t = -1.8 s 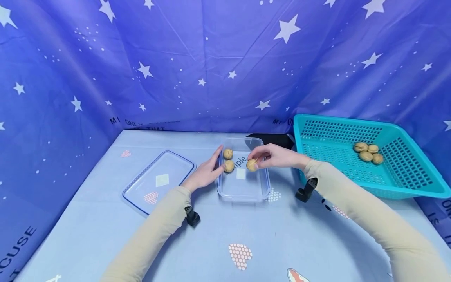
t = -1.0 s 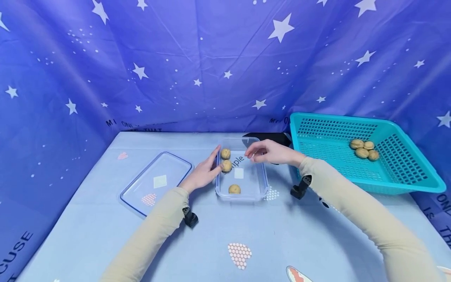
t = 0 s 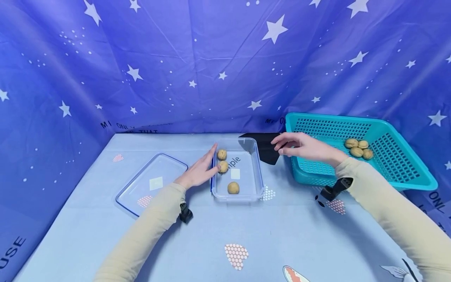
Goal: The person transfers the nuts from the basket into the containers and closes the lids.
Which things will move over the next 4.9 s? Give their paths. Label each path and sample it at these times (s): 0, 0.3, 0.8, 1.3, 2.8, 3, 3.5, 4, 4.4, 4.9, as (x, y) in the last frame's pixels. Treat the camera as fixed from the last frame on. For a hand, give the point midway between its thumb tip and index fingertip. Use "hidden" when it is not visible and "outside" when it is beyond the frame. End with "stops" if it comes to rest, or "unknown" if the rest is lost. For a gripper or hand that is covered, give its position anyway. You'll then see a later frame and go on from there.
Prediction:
walnut: (357, 152) (357, 152) (357, 152) (357, 152) (357, 152) (357, 152) (346, 152) (342, 154) (337, 146) (325, 140)
right hand: (279, 147) (288, 143) (304, 136) (317, 131) unknown

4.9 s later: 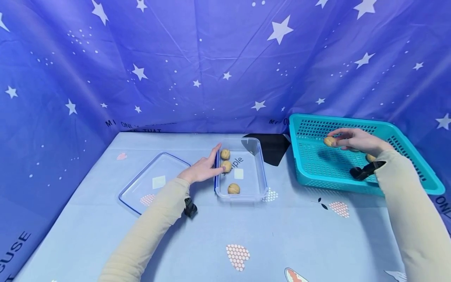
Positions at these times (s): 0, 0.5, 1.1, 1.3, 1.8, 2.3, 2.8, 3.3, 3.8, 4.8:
walnut: (330, 141) (316, 140) (302, 143) (297, 146) (287, 150) (272, 154) (254, 168) (246, 180) stops
left hand: (226, 155) (225, 156) (225, 155) (225, 155) (227, 161) (231, 171) (231, 172) (231, 172) (230, 172) (231, 167)
right hand: (334, 139) (321, 138) (307, 141) (302, 144) (291, 150) (275, 153) (256, 168) (257, 168) (266, 164) (303, 151)

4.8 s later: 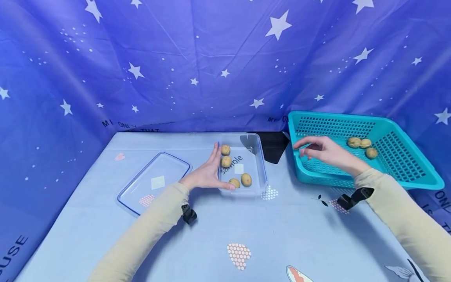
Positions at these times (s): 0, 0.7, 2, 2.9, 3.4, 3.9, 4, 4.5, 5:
walnut: (354, 142) (354, 142) (354, 142) hidden hidden hidden (338, 148) (338, 139) (328, 132)
right hand: (302, 149) (326, 138) (346, 127) unknown

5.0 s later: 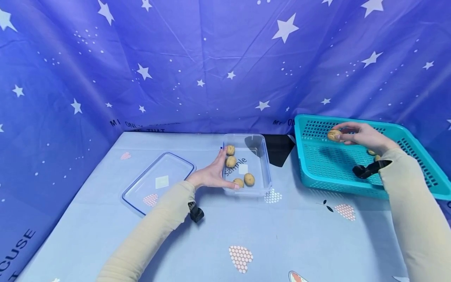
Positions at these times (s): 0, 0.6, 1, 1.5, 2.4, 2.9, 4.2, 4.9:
walnut: (334, 136) (312, 136) (298, 143) (277, 153) (260, 185) stops
right hand: (339, 132) (317, 133) (301, 139) (280, 149) (262, 162) (269, 160) (305, 143) (333, 129)

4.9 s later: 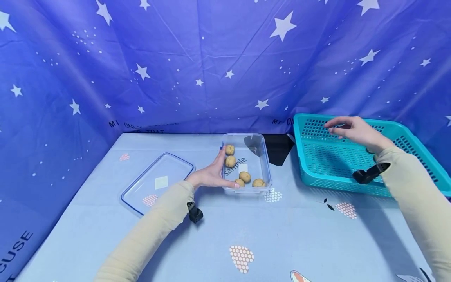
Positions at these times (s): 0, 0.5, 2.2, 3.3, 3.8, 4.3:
walnut: (375, 148) (375, 148) hidden hidden (343, 140) (332, 138)
right hand: (332, 127) (349, 126) unknown

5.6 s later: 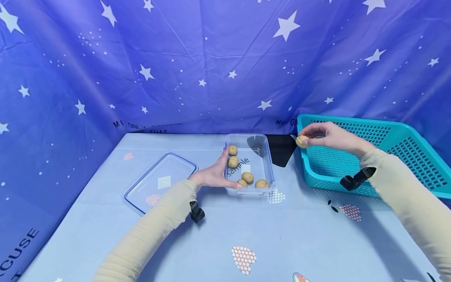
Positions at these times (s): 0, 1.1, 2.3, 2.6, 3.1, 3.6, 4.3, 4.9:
walnut: (302, 141) (269, 159) (257, 168) stops
right hand: (306, 139) (271, 159) (273, 161) (282, 157) (301, 149) (318, 143) (342, 134) (357, 131)

